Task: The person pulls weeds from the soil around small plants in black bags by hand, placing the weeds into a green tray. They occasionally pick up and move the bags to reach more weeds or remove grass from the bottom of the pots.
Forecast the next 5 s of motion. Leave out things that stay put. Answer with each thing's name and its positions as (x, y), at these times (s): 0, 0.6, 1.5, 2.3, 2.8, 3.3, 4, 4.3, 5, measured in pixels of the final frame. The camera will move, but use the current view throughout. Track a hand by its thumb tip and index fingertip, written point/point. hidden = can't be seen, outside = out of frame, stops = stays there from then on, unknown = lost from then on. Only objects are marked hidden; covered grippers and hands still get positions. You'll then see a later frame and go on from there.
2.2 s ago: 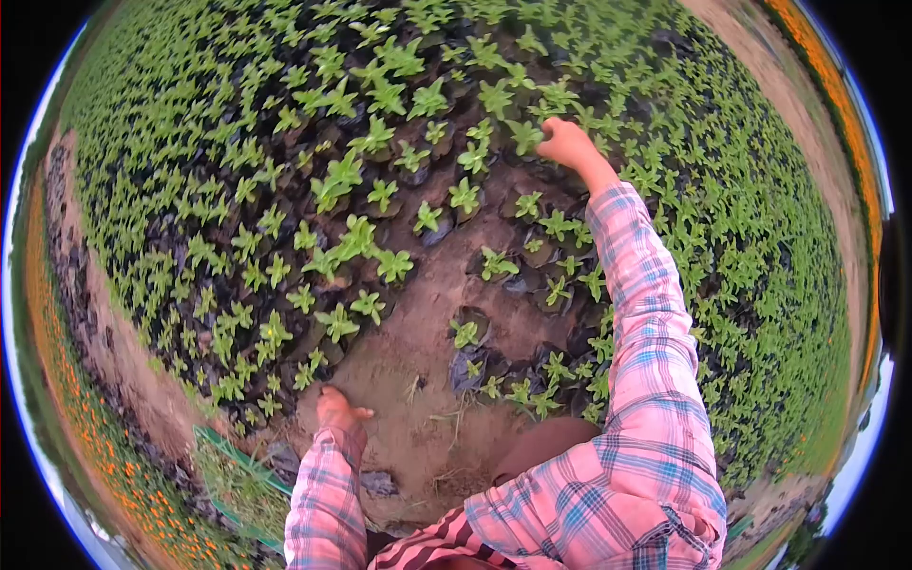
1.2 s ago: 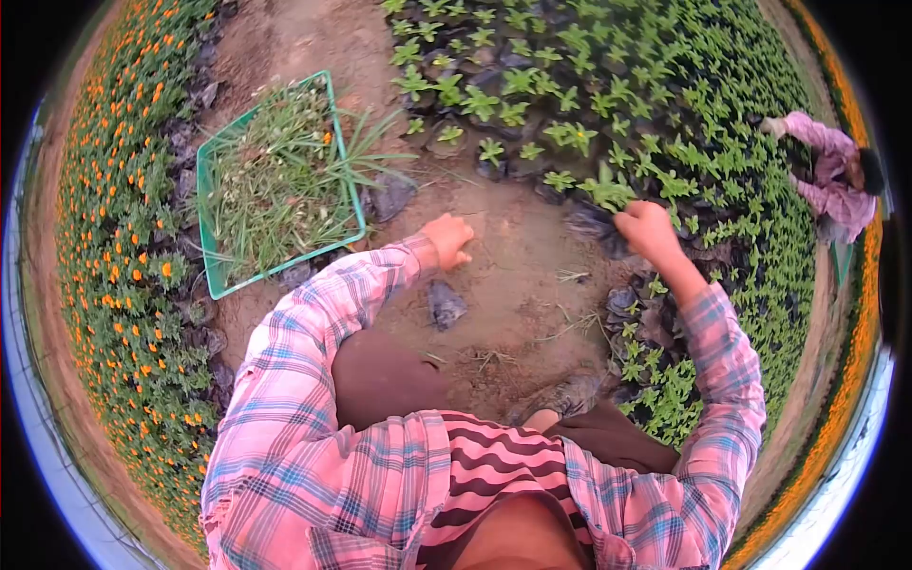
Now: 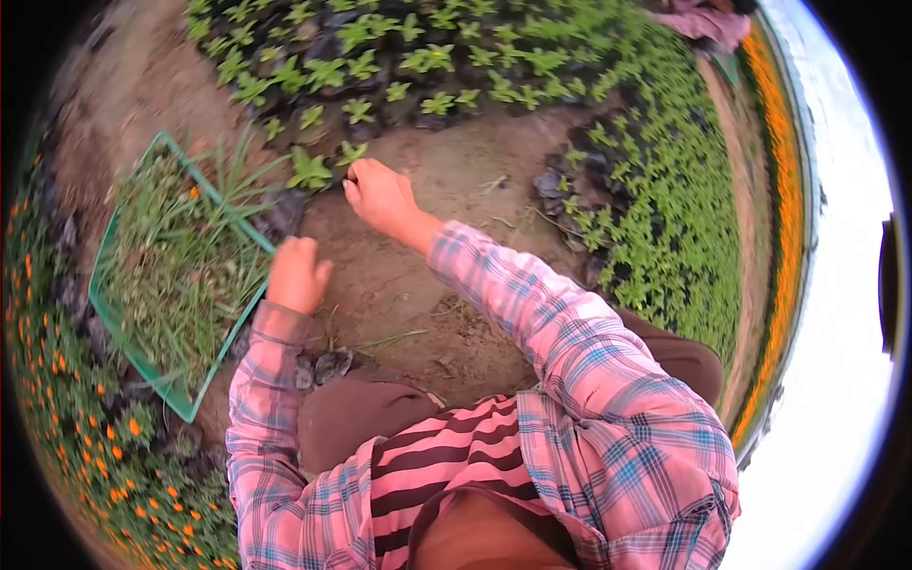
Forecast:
tiny seedling in crumpled black bag: (549, 185) (551, 183) (392, 167) stops
bunch of grass weeds: (496, 185) (496, 185) (496, 185) (493, 242) (462, 301) hidden hidden hidden hidden
left hand: (326, 266)/(311, 255) (283, 208)/(282, 197) (356, 338)/(342, 327) (386, 279)/(374, 277) (393, 275)/(381, 274) (331, 228)/(305, 214) (282, 315)/(279, 312) (162, 352)/(148, 354) (429, 320)/(425, 258)
right hand: (356, 186)/(359, 178) (545, 198)/(552, 192) (445, 196)/(440, 181) (494, 215)/(502, 223) (460, 306)/(469, 296) (438, 283)/(448, 275) (330, 193)/(315, 161) (602, 143)/(599, 142) (588, 150)/(593, 143)

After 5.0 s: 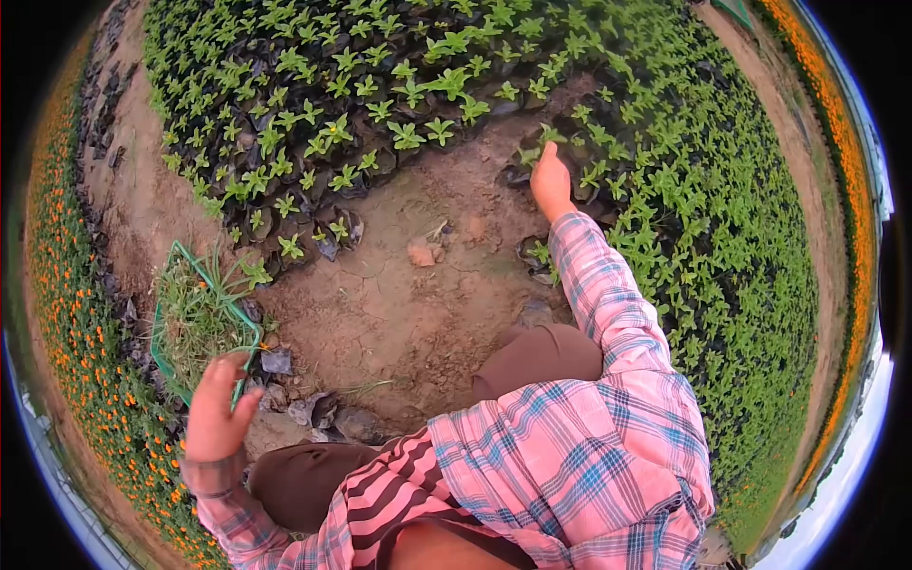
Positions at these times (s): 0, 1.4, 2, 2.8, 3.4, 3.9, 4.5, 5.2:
small seedling in black bag: (523, 165) (398, 199) stops
small black soil bag: hidden (555, 167) (432, 251) hidden hidden hidden hidden hidden
small seedling in black bag: hidden hidden hidden hidden (606, 96) (606, 96) (600, 99) (596, 79)
left hand: (257, 394)/(246, 355) (306, 369)/(293, 352) (287, 348)/(271, 332) (308, 353)/(295, 342) (305, 357)/(297, 346) (299, 367)/(293, 357) (283, 409)/(278, 403) (285, 417)/(282, 417)
right hand: (542, 161)/(548, 151) (555, 178)/(564, 176) (433, 242)/(426, 223) (573, 165)/(583, 157) (568, 135)/(569, 121) (579, 130)/(586, 129) (602, 112)/(608, 108) (603, 93)/(601, 87)

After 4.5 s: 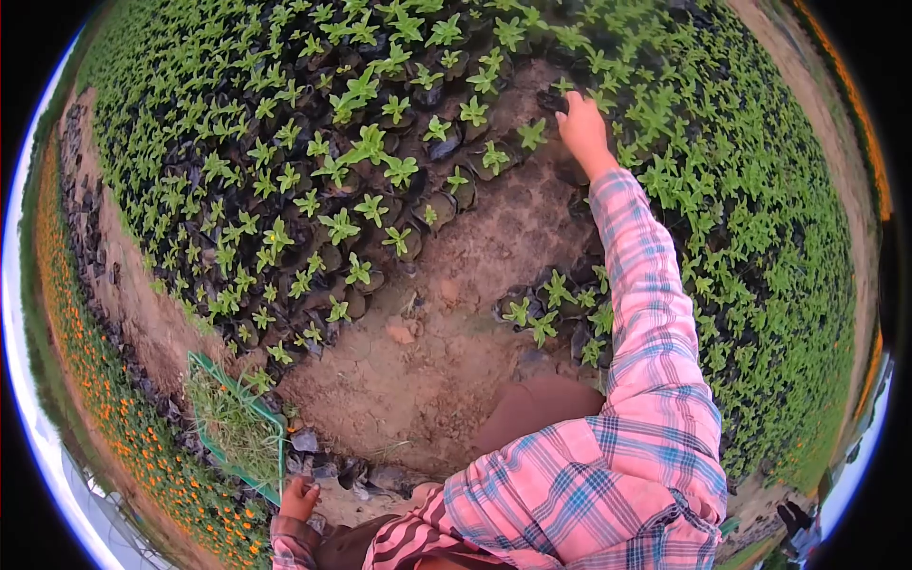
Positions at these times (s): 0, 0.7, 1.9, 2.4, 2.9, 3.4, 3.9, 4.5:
small seedling in black bag: (556, 97) (543, 72) hidden hidden hidden hidden hidden hidden
leafy seedling in black bag: hidden hidden (359, 297) (293, 400) (308, 391) (296, 397) (287, 403) (287, 403)
long-leaved seedling in black bag: hidden hidden hidden (288, 402) (308, 394) (307, 385) stops
left hand: (317, 487)/(312, 482) (321, 489)/(320, 488) (281, 484)/(277, 480) (331, 463)/(326, 458) (333, 422)/(329, 417) (305, 398)/(307, 387) (370, 409)/(359, 405) (370, 412)/(356, 403)
right hand: (563, 111)/(570, 103) (557, 88)/(553, 80) (369, 317)/(373, 309) (302, 418)/(297, 413) (334, 411)/(321, 403) (325, 393)/(321, 373) (506, 350)/(512, 350) (523, 330)/(525, 326)

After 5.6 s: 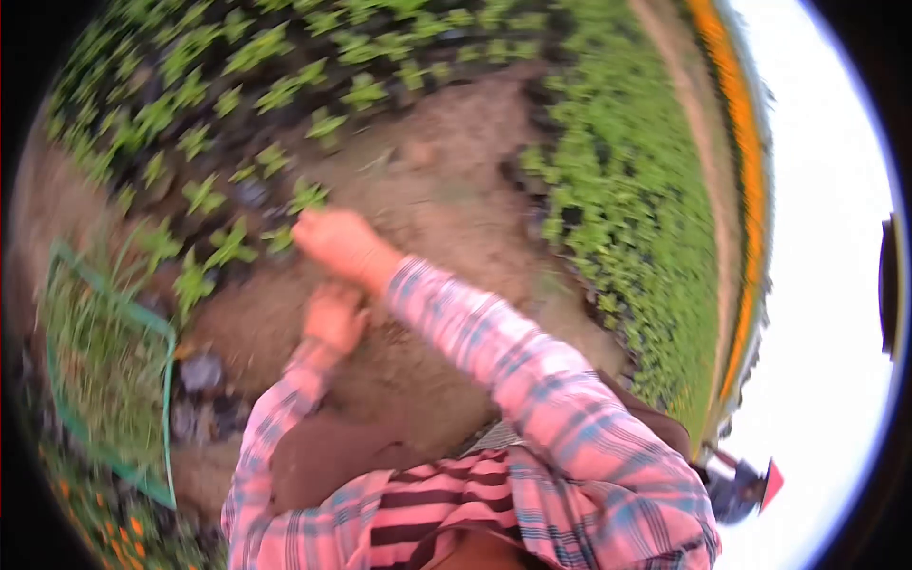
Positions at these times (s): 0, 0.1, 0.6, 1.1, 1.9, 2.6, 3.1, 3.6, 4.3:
seedling in black bag: hidden (527, 165) (520, 165) (356, 179) (350, 174) stops
bushy seedling in black bag: hidden hidden hidden hidden (564, 149) (500, 97) (436, 122) stops
narrow-leaved seedling in black bag: hidden hidden hidden hidden hidden hidden (553, 116) (507, 93) (490, 96)
left hand: (366, 311)/(359, 294) (342, 311)/(334, 292) (334, 311)/(317, 287) (327, 273)/(310, 248) (363, 271)/(309, 250) (359, 274)/(298, 253) stops
right hand: (314, 243)/(307, 236) (334, 243)/(326, 232) (511, 177)/(520, 171) (377, 201)/(374, 193) (536, 156)/(544, 155) (509, 128)/(509, 121) (550, 134)/(558, 121) (528, 113)/(521, 97) (552, 101)/(554, 100)

